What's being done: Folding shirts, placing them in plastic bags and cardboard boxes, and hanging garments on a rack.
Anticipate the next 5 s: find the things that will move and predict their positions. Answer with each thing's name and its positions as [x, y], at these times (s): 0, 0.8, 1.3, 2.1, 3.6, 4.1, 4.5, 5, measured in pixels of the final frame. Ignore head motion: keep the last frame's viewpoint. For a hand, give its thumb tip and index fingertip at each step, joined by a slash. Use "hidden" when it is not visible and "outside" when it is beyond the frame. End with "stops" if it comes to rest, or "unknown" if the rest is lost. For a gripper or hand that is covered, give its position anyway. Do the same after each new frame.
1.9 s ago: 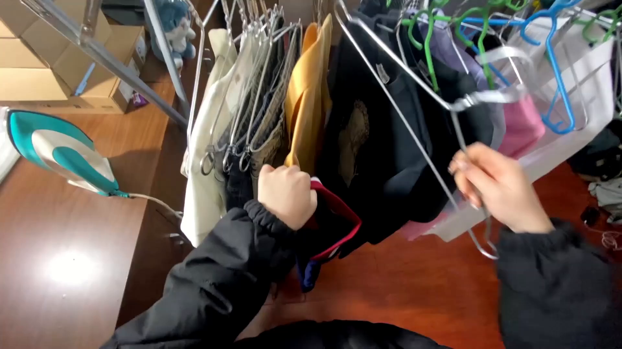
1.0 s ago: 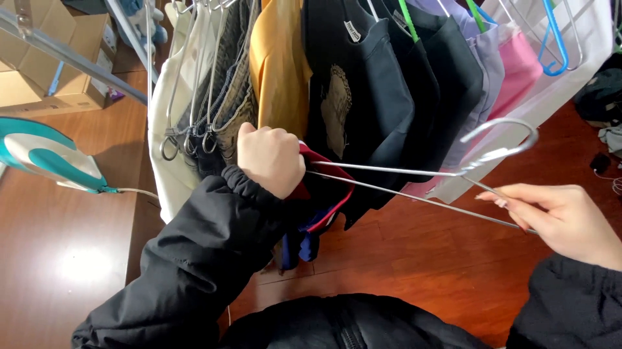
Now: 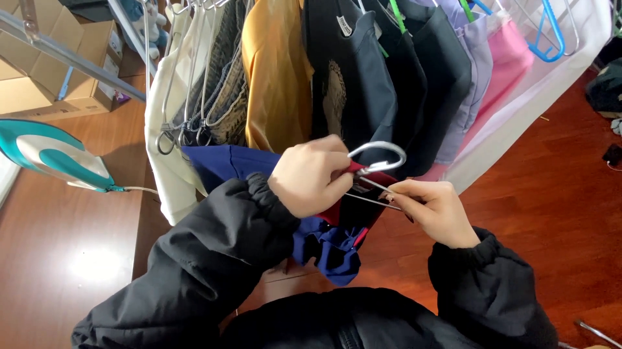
silver metal hanger: [358, 179] [309, 159] [261, 177] [267, 193] [274, 216] [271, 220] [277, 229] [296, 205]
navy polo shirt with red collar: [316, 228] [306, 226] [297, 228] [324, 221] [339, 217] [331, 220] [326, 222] [335, 192]
left hand: [350, 172]/[345, 181] [302, 160]/[305, 154] [254, 183]/[261, 171] [256, 200]/[265, 192] [269, 222]/[267, 224] [264, 229]/[261, 230] [278, 234]/[276, 231] [302, 209]/[293, 220]
right hand: [392, 195]/[383, 198] [348, 207]/[358, 216] [366, 195]/[373, 204] [399, 164]/[405, 170] [414, 162]/[418, 170] [395, 169]/[402, 183] [381, 170]/[385, 183] [316, 214]/[326, 227]

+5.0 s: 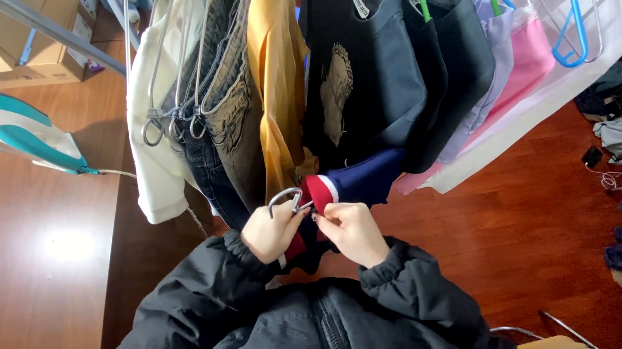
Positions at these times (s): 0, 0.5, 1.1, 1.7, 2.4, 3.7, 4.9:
silver metal hanger: [296, 206] [304, 202] [431, 205] [428, 141] outside hidden hidden
navy polo shirt with red collar: [340, 194] [336, 220] [413, 249] [419, 218] [349, 85] hidden hidden
left hand: [303, 210]/[293, 222] [304, 205]/[293, 216] [297, 163]/[270, 154] [271, 105]/[262, 128] [270, 110]/[265, 126] outside outside
right hand: [318, 217]/[330, 233] [363, 203]/[367, 200] [504, 247]/[504, 245] [476, 209]/[462, 209] [342, 1]/outside [146, 305]/[137, 311] outside

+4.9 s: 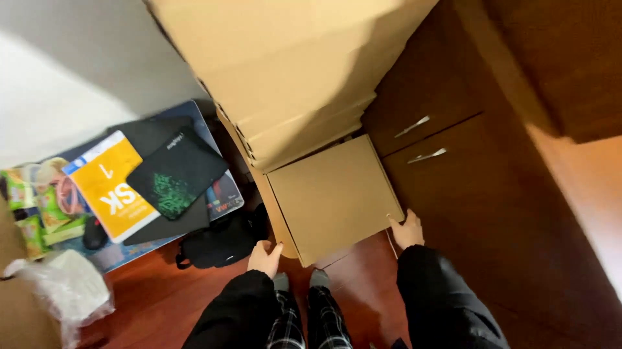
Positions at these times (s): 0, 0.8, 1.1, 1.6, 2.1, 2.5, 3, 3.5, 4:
flat brown cardboard box: [335, 199] [331, 215] [330, 235] [317, 284] outside outside outside outside outside
left hand: [283, 245]/[271, 245] [288, 248]/[276, 247] [279, 269]/[270, 260] [235, 315]/[233, 310] outside outside outside outside outside
right hand: [387, 217]/[408, 210] [380, 232]/[396, 235] [385, 260]/[397, 259] [399, 315]/[416, 303] outside outside outside outside outside

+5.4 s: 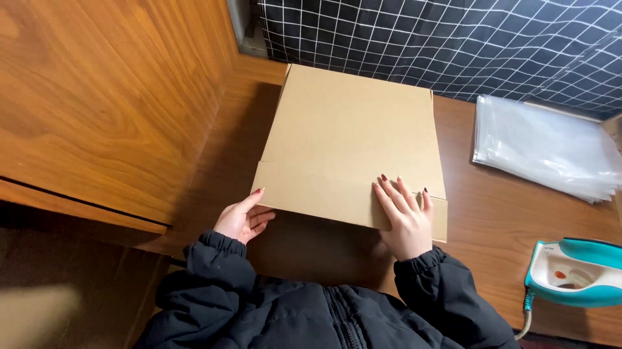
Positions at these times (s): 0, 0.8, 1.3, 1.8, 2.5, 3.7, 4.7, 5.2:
flat brown cardboard box: [355, 150] [354, 120] [351, 89] [347, 92] [346, 99] [346, 99] [346, 99] [349, 91]
brownish garment in clear plastic bag: hidden [333, 135] [333, 135] [333, 135] [334, 146] [507, 175] [490, 217] [447, 208]
left hand: [261, 188]/[261, 201] [319, 189]/[307, 193] [309, 199]/[295, 213] [297, 213]/[286, 224] [300, 149]/[279, 143] [438, 136]/[425, 131] [461, 172]/[463, 156] [283, 15]/outside
right hand: [388, 222]/[375, 185] [464, 5]/outside outside [399, 26]/outside [374, 161]/[406, 144] [521, 228]/[529, 234] [468, 251]/[484, 249] [446, 51]/[485, 38]

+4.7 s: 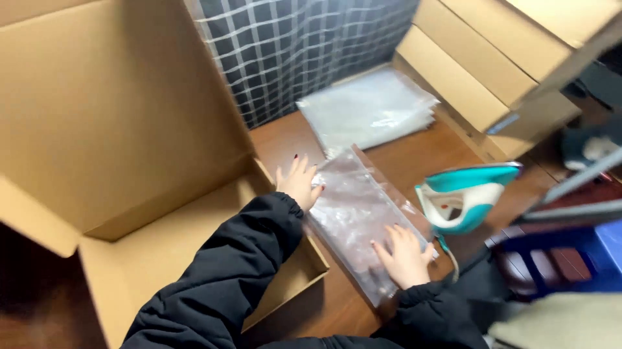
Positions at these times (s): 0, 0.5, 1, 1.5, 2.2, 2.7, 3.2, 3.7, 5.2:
flat brown cardboard box: [170, 208] [165, 198] [168, 197] [213, 231] [188, 272] [162, 270] [116, 298] [106, 291] [163, 282]
left hand: [322, 186]/[315, 169] [16, 178]/outside [43, 238]/[69, 251] [27, 323]/[56, 317] outside outside outside outside outside
right hand: [374, 244]/[384, 229] [226, 106]/[252, 75] [249, 128]/[256, 137] [302, 189]/[292, 182] [325, 274]/[305, 248] [301, 246]/[289, 226] [291, 157]/[326, 179] [276, 148]/[314, 174] [296, 268]/[303, 225]

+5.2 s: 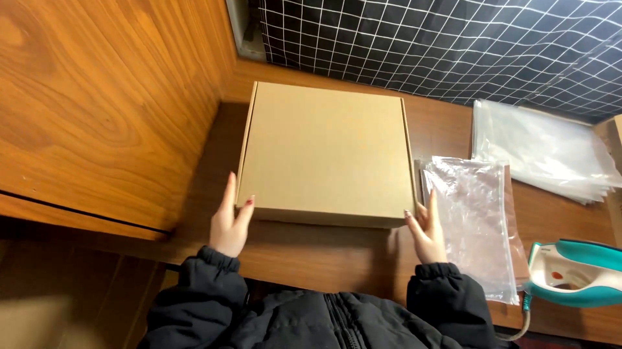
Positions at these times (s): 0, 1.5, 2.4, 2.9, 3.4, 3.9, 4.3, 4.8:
flat brown cardboard box: [328, 153] [307, 221] outside outside outside outside hidden hidden
left hand: [252, 200]/[231, 171] [230, 272]/[221, 254] outside outside outside outside [292, 328]/[289, 317] [393, 284]/[391, 277]
right hand: [409, 216]/[437, 190] [380, 253]/[403, 211] outside/[177, 324] outside outside outside [375, 324]/[373, 304] [478, 283]/[503, 278]

